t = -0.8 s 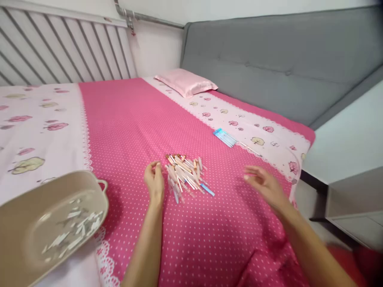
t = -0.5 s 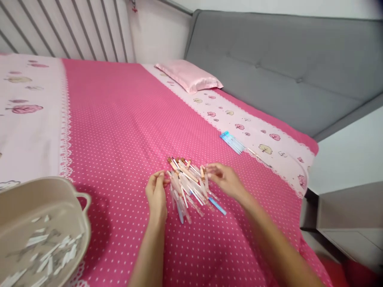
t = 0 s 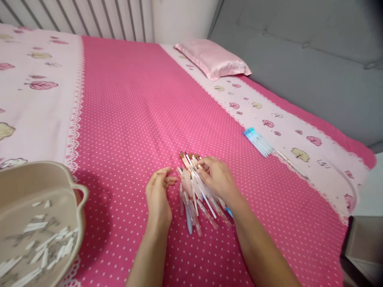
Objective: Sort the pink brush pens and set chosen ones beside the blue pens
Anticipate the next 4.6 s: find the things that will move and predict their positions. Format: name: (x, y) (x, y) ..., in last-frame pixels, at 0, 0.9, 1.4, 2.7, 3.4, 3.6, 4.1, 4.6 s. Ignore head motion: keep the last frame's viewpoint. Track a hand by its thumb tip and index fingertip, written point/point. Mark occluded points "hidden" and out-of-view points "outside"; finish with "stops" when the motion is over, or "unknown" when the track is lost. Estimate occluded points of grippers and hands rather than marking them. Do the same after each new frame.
pink brush pen: hidden (190, 170) (169, 173) (191, 172) (193, 177) (194, 176) (195, 176) (181, 178)
white pen refill: hidden hidden hidden (236, 157) (223, 160) (220, 160) (198, 172) (175, 168)
left hand: (166, 171)/(170, 170) (187, 172)/(187, 166) (170, 173)/(169, 167) (191, 177)/(196, 169) (197, 178)/(199, 170) (196, 178)/(198, 170) (196, 179)/(199, 169) (182, 177)/(184, 167)
right hand: (200, 170)/(195, 167) (203, 165)/(203, 167) (208, 175)/(204, 169) (224, 159)/(214, 160) (212, 168)/(238, 135) (212, 168)/(231, 136) (204, 174)/(193, 157) (233, 156)/(230, 150)

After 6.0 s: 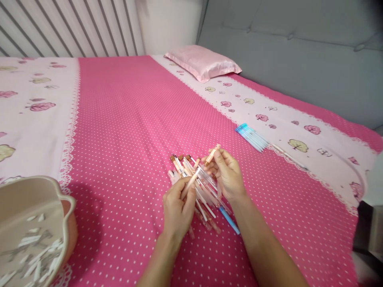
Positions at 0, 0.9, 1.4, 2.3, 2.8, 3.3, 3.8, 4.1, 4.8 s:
pink brush pen: (191, 183) (191, 182) (191, 181) (195, 175) (199, 171) stops
right hand: (215, 151)/(210, 158) (211, 154)/(209, 154) (214, 160)/(208, 151) (207, 158)/(203, 155) (208, 158)/(202, 154) (204, 161)/(199, 157) (199, 166)/(194, 161) (197, 173)/(193, 164) (196, 174)/(194, 166)

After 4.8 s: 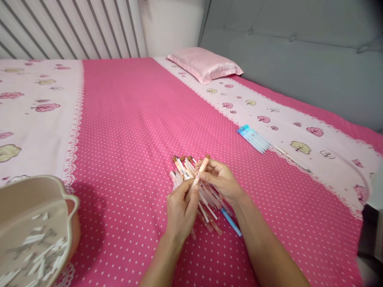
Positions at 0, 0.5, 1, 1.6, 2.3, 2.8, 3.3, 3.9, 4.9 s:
pink brush pen: (199, 174) (199, 172) (199, 173) (200, 173) (200, 173) (201, 173) (202, 174) (195, 179) (170, 172)
left hand: (196, 186)/(201, 183) (198, 184)/(200, 178) (198, 186)/(202, 181) (199, 186)/(203, 183) (199, 186)/(204, 183) (198, 186)/(204, 184) (201, 187)/(201, 181) (192, 185)/(189, 188) (178, 179)/(177, 177)
right hand: (198, 175)/(196, 167) (200, 171)/(196, 161) (199, 176)/(195, 161) (202, 174)/(195, 159) (202, 174)/(195, 157) (199, 178)/(195, 159) (199, 180)/(195, 161) (191, 186)/(189, 164) (225, 181)/(215, 178)

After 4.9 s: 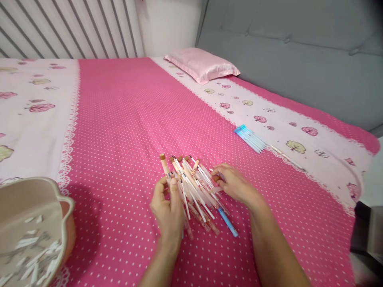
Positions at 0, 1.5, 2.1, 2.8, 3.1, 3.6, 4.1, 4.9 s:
pink brush pen: (167, 172) (193, 177) (194, 177) (179, 172) (174, 173) (184, 162) (238, 138) (245, 143)
brown pen cap: hidden (217, 164) (211, 166) (172, 154) (164, 156) (169, 138) (234, 118) hidden
left hand: (175, 179)/(175, 178) (189, 184)/(188, 178) (189, 184)/(189, 179) (186, 184)/(189, 176) (182, 184)/(187, 176) (182, 183)/(182, 171) (180, 181)/(185, 175) (178, 181)/(184, 176)
right hand: (222, 181)/(212, 178) (217, 168)/(218, 159) (211, 172)/(210, 163) (199, 176)/(195, 165) (189, 197)/(182, 189) (194, 183)/(192, 178) (242, 152)/(240, 151) (254, 152)/(252, 150)

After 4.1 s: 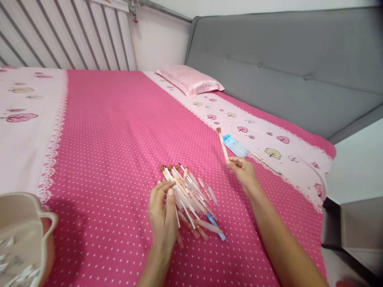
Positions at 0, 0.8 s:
pink brush pen: (224, 147) (231, 152)
right hand: (227, 161)/(226, 159) (239, 160)/(237, 159)

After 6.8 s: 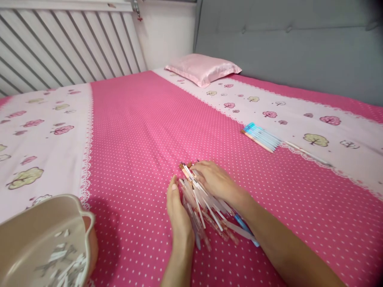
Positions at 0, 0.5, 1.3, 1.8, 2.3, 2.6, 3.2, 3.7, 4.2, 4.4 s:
pile of pink pens and refills: (206, 203) (210, 199) (207, 203) (203, 201) (202, 196) (198, 192) (197, 195) stops
blue pen barrel: (246, 230) (246, 230) (246, 230) (248, 232) (229, 215) (214, 204) (220, 213) stops
left hand: (173, 184)/(175, 176) (177, 184)/(179, 175) (173, 180)/(179, 170) (196, 236)/(173, 197) (204, 225)/(184, 183) (191, 212)/(176, 181) (171, 201)/(170, 187) (178, 186)/(179, 179) stops
right hand: (198, 175)/(189, 171) (224, 164)/(225, 165) (201, 178)/(198, 168) (233, 230)/(228, 191) (222, 223)/(217, 191) (207, 213)/(206, 188) (202, 162)/(194, 152) (212, 164)/(203, 162) (205, 177)/(204, 174) (203, 179)/(200, 175)

